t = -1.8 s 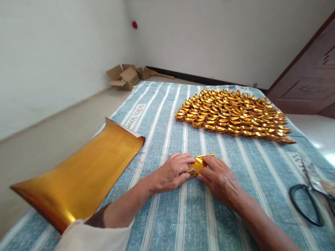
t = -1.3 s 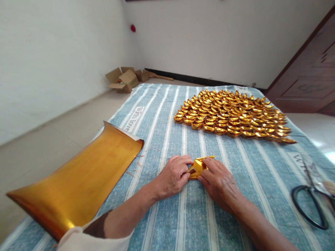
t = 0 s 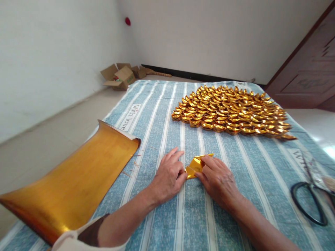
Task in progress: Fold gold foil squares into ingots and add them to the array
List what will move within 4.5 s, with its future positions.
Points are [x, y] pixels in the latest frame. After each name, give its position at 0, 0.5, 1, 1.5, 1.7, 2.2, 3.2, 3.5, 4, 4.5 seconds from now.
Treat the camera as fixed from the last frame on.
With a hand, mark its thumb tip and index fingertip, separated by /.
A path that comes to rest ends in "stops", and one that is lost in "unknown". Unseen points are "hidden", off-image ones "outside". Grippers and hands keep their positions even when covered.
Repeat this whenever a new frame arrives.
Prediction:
left hand: [184, 173]/[182, 177] [185, 175]/[182, 178] [182, 173]/[181, 179] [181, 173]/[180, 182] [181, 173]/[180, 181] [182, 173]/[182, 177] [180, 180]/[187, 173] [177, 182]/[188, 174] [187, 174]/[189, 173] [189, 178]/[188, 173]

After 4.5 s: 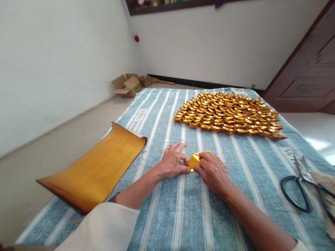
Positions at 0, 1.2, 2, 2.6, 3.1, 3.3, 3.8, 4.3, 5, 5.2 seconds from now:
small folded gold foil piece: [194, 162] [194, 163] [193, 163] [194, 162] [195, 161] [196, 162] [197, 160] [195, 169] stops
left hand: [189, 172]/[188, 168] [185, 173]/[187, 168] [179, 176]/[187, 167] [187, 170]/[188, 161] [187, 171]/[190, 164] [188, 170]/[190, 165] [188, 159]/[188, 164] [191, 175]/[192, 175] [191, 168]/[189, 174] [191, 169]/[190, 174]
right hand: [196, 165]/[199, 168] [198, 166]/[202, 169] [202, 167]/[201, 168] [199, 161]/[199, 165] [203, 154]/[200, 154] [203, 156]/[202, 158] [207, 162]/[205, 162] [205, 171]/[205, 173] [199, 165]/[201, 167] [199, 165]/[200, 167]

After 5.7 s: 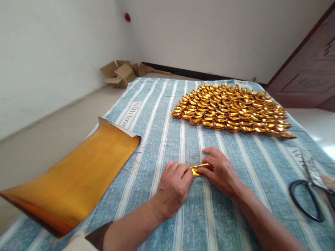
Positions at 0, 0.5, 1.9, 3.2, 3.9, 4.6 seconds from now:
left hand: [191, 175]/[191, 179] [190, 175]/[191, 180] [186, 175]/[186, 180] [197, 175]/[202, 174] stops
right hand: [200, 167]/[202, 170] [199, 167]/[202, 169] [198, 167]/[202, 167] [200, 164]/[202, 167] [204, 162]/[207, 165] [202, 169]/[203, 177]

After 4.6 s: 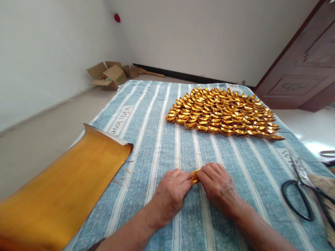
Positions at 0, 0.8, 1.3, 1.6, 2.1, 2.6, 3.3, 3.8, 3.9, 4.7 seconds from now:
left hand: [194, 185]/[198, 183] [194, 209]/[195, 193] [202, 219]/[195, 187] [202, 215]/[196, 187] [202, 211]/[195, 186] [195, 211]/[191, 189] [194, 196]/[197, 186] [196, 196]/[201, 183] [196, 196]/[201, 182] [191, 177]/[192, 178]
right hand: [199, 177]/[200, 184] [204, 193]/[195, 181] [203, 195]/[194, 181] [203, 195]/[195, 182] [202, 194]/[195, 183] [205, 192]/[197, 183] [205, 192]/[195, 182] [206, 191]/[195, 180] [206, 192]/[196, 180] [207, 191]/[196, 183]

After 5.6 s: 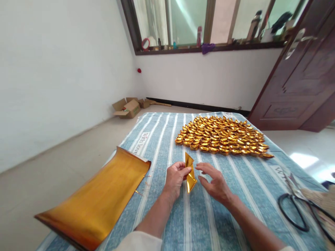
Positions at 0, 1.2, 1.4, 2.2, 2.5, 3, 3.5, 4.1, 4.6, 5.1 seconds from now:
small folded gold foil piece: [190, 172] [193, 180] [192, 182] [193, 184] [193, 184] [192, 180] stops
left hand: [193, 168]/[189, 168] [195, 178]/[193, 174] [191, 181]/[190, 174] [191, 185]/[193, 184] [190, 186]/[193, 183] [191, 187]/[193, 183] [189, 187]/[193, 182] [189, 180]/[194, 180] stops
right hand: [201, 177]/[195, 169] [198, 187]/[191, 185] [197, 187]/[193, 190] [196, 194]/[191, 190] [196, 193]/[193, 192] [195, 188]/[193, 189] [193, 185]/[196, 191] [193, 184]/[196, 190] [194, 183]/[195, 186] [193, 184]/[194, 187]

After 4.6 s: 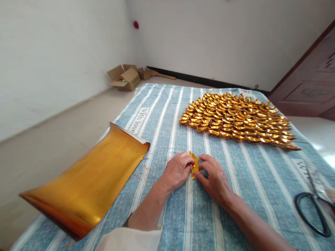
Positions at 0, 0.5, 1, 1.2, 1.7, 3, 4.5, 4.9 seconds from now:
small folded gold foil piece: [195, 165] [194, 165] [194, 164] [194, 165] [194, 164] [194, 165] [198, 159] [198, 157]
left hand: [190, 167]/[195, 167] [190, 166]/[195, 167] [189, 167]/[194, 168] [189, 167]/[194, 168] [189, 167]/[194, 167] [188, 161]/[193, 160] [198, 159]/[197, 161] [197, 158]/[197, 160]

